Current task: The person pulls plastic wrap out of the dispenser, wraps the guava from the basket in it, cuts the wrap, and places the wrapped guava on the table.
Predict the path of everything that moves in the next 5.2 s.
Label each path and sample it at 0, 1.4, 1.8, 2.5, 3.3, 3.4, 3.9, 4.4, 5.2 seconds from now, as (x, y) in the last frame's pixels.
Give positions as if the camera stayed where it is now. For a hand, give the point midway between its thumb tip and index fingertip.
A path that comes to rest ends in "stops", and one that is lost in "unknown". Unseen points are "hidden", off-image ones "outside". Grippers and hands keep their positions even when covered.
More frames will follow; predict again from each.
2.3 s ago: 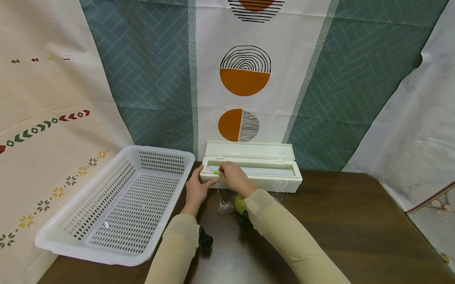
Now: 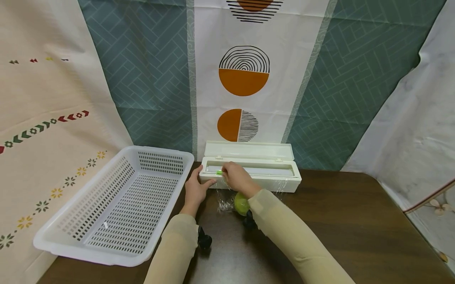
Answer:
right hand: (220, 173) (222, 173) (223, 173) (223, 174) (224, 174) (224, 174) (225, 174) (227, 174) (229, 174)

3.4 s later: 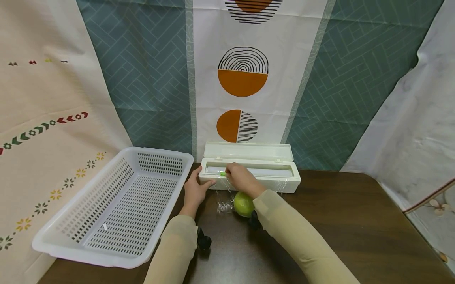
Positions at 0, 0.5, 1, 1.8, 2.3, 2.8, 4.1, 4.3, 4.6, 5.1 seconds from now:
small green slide cutter: (223, 174) (223, 175) (225, 175) (227, 175) (228, 175) (230, 175) (234, 175) stops
right hand: (224, 175) (224, 175) (226, 175) (229, 175) (230, 175) (231, 175) (235, 175) stops

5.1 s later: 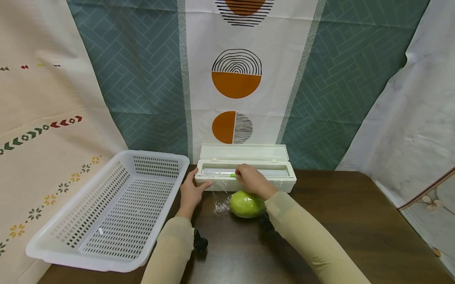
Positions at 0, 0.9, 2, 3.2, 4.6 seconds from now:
small green slide cutter: (233, 175) (235, 176) hidden (241, 175) (243, 176)

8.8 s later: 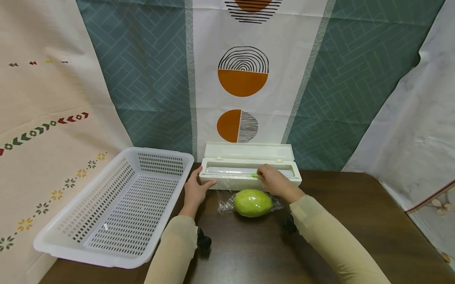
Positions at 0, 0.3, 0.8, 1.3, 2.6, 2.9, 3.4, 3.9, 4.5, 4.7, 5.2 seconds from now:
small green slide cutter: (255, 175) (255, 175) (255, 175) (255, 175) (260, 175) (261, 175) (263, 175) (265, 175) stops
right hand: (256, 177) (254, 177) (252, 177) (253, 177) (258, 176) (259, 176) (260, 177) (261, 177) stops

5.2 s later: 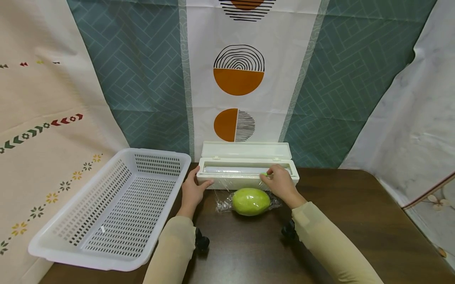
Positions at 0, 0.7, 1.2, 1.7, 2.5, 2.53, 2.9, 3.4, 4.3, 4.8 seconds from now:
small green slide cutter: (265, 175) (267, 175) (269, 175) (270, 175) (272, 175) (272, 175) (272, 175) (273, 175) stops
right hand: (262, 176) (265, 176) (266, 176) (267, 176) (269, 176) (269, 176) (270, 177) stops

